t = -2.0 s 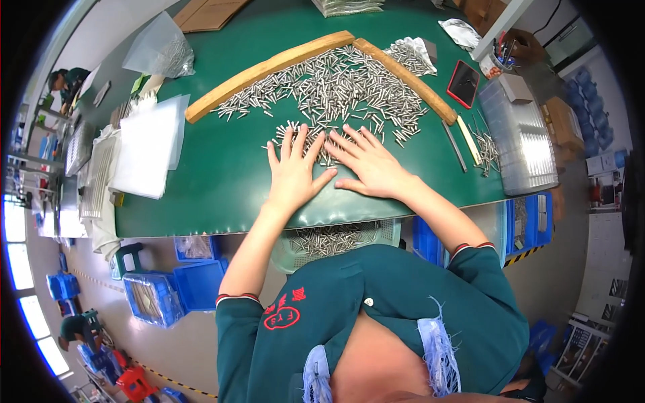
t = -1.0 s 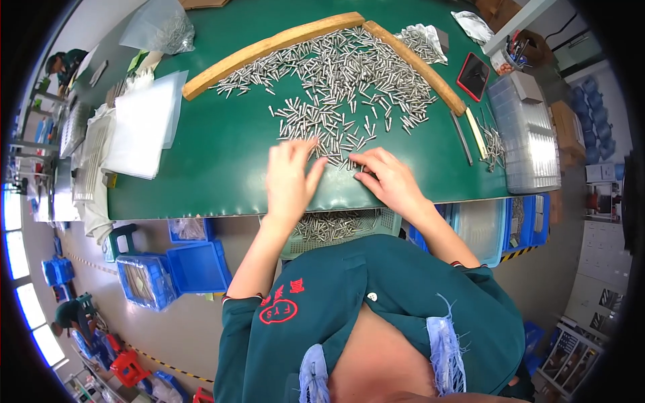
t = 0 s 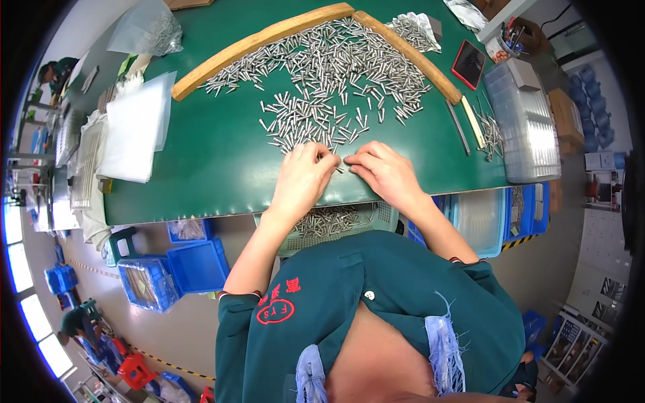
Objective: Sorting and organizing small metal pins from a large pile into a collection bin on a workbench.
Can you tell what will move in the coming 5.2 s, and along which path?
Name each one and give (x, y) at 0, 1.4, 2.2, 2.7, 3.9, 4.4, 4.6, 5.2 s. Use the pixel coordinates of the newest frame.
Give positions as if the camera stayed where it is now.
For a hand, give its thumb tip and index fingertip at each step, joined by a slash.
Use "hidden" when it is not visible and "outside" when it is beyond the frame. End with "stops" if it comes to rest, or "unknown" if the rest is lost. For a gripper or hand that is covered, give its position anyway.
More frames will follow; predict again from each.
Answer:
bunch of metal pins: (339, 165) (327, 176) (322, 184) (331, 179) (334, 205) (331, 199) (333, 201) (342, 191)
left hand: (331, 172)/(333, 162) (320, 177)/(317, 163) (313, 185)/(313, 179) (314, 190)/(317, 183) (342, 206)/(353, 208) (339, 202)/(349, 200) (341, 203)/(350, 199) (342, 211)/(352, 202)
right hand: (353, 170)/(352, 161) (341, 190)/(341, 177) (332, 192)/(330, 180) (344, 195)/(330, 167) (348, 214)/(334, 198) (349, 196)/(338, 188) (353, 188)/(340, 180) (341, 183)/(335, 184)

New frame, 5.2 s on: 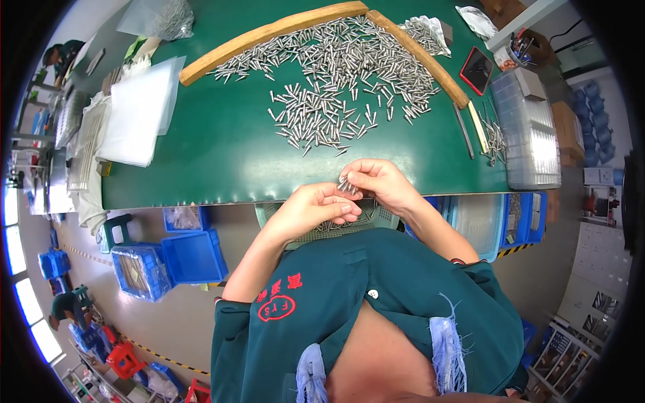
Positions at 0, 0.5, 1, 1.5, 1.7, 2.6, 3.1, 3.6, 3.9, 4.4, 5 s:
bunch of metal pins: hidden hidden hidden (340, 159) (338, 158) (330, 169) (329, 168) (330, 166) (328, 171) (339, 200) (337, 196)
left hand: (346, 205)/(356, 197) (308, 186)/(318, 176) (314, 169)/(316, 156) (324, 167)/(324, 159) (319, 170)/(318, 162) (323, 173)/(320, 162) (314, 178)/(317, 170) (311, 181)/(315, 171) (320, 199)/(328, 191) (343, 200)/(359, 206) (343, 199)/(351, 208)
right hand: (347, 176)/(340, 178) (358, 167)/(344, 169) (350, 173)/(347, 166) (357, 171)/(358, 165) (360, 171)/(360, 162) (341, 179)/(341, 170) (342, 175)/(340, 162) (339, 183)/(330, 153) (331, 179)/(325, 162) (345, 212)/(335, 200) (348, 207)/(337, 192)

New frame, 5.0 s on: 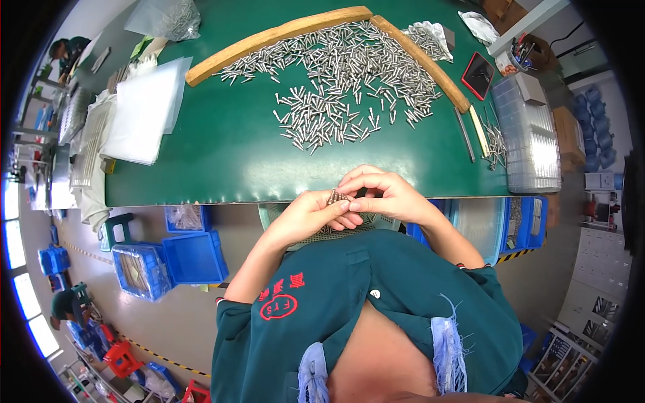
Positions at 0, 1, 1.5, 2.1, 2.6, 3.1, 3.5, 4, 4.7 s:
bunch of metal pins: (340, 197) (352, 185) (345, 202) hidden hidden hidden hidden hidden hidden
bunch of metal pins: hidden hidden hidden (357, 138) (349, 164) (333, 169) (338, 175) (341, 172) (346, 202)
left hand: (346, 200)/(354, 210) (351, 208)/(358, 205) (311, 181)/(318, 176) (353, 148)/(352, 129) (341, 171)/(337, 156) (327, 182)/(328, 169) (328, 181)/(327, 172) (327, 183)/(329, 172) (335, 201)/(351, 205)
right hand: (351, 208)/(340, 193) (356, 174)/(342, 179) (346, 191)/(336, 190) (370, 145)/(367, 135) (358, 173)/(360, 164) (344, 173)/(347, 163) (347, 184)/(346, 172) (349, 185)/(341, 156) (348, 205)/(345, 194)

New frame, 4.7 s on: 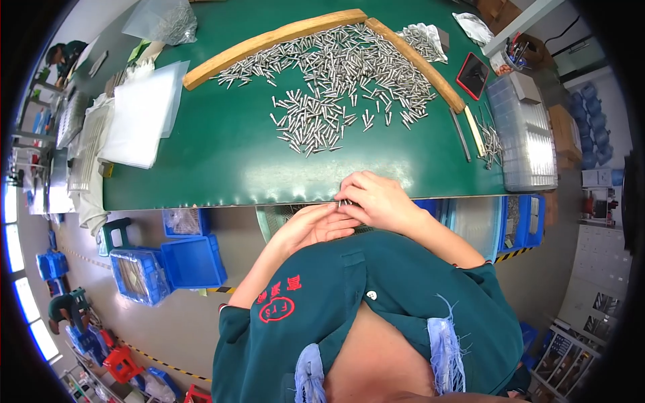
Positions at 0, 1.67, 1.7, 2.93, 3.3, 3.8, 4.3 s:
bunch of metal pins: (344, 204) (350, 181) (350, 181) hidden hidden hidden hidden
single metal pin: hidden hidden hidden hidden hidden (331, 128) (426, 42)
left hand: (332, 203)/(349, 207) (333, 200)/(342, 189) (328, 196)/(337, 186) (315, 144)/(318, 136) (315, 138)/(316, 130) (326, 137)/(324, 125) (305, 145)/(300, 122)
right hand: (346, 207)/(343, 196) (351, 170)/(339, 174) (351, 170)/(340, 173) (336, 160)/(341, 154) (330, 143)/(332, 136) (334, 131)/(333, 133) (424, 42)/(427, 45)

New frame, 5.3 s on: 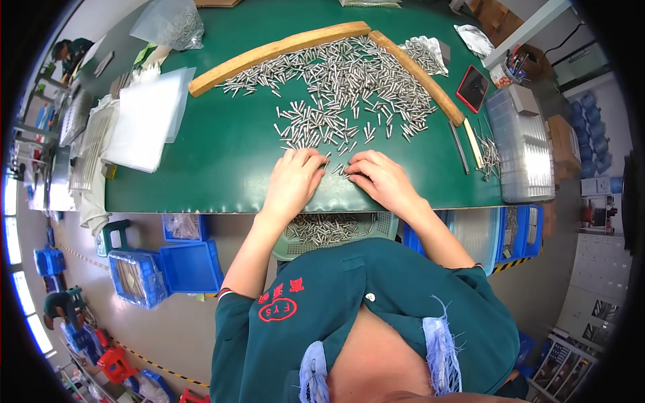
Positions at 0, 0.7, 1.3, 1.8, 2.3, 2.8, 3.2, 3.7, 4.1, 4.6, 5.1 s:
bunch of metal pins: (338, 168) (342, 177) (335, 174) (336, 177) (331, 180) (338, 181) (338, 183) (335, 199) (342, 216) (342, 215) (330, 203)
left hand: (324, 174)/(323, 161) (334, 181)/(335, 173) (323, 170)/(321, 163) (314, 170)/(312, 162) (320, 180)/(318, 176) (322, 191)/(322, 185) (320, 191)/(322, 184) (329, 222)/(341, 220) (335, 213)/(351, 217) (345, 217)/(354, 221) (338, 206)/(344, 206)
right hand: (353, 179)/(353, 172) (348, 183)/(348, 170) (347, 186)/(346, 179) (340, 187)/(339, 179) (338, 186)/(337, 177) (349, 197)/(339, 171) (346, 192)/(339, 174) (340, 200)/(338, 191) (347, 222)/(341, 211) (352, 220)/(337, 203) (346, 203)/(332, 177)

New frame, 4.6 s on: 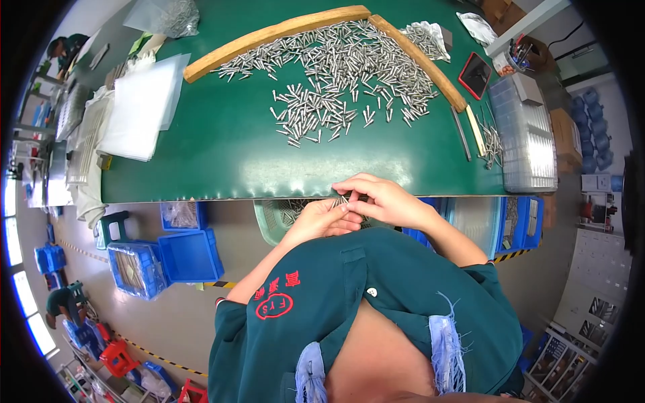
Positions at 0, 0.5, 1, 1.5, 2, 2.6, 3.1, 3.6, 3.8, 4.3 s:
bunch of metal pins: (341, 200) (328, 189) (325, 187) (327, 185) (344, 171) (326, 203) hidden hidden hidden hidden
bunch of metal pins: hidden hidden hidden hidden hidden hidden (326, 141) (330, 161) (335, 166) (323, 170)
left hand: (344, 203)/(353, 207) (337, 191)/(343, 191) (332, 189)/(338, 185) (331, 189)/(334, 187) (339, 197)/(348, 184) (286, 171)/(292, 161) (324, 142)/(316, 128) (326, 171)/(324, 155) (325, 173)/(328, 163) (316, 177)/(309, 161)
right hand: (352, 206)/(336, 188) (345, 188)/(331, 161) (344, 187)/(329, 170) (333, 188)/(328, 178) (346, 155)/(337, 173) (334, 195)/(326, 195) (345, 152)/(349, 147) (348, 170)/(358, 164) (342, 171)/(348, 163) (331, 179)/(333, 168)

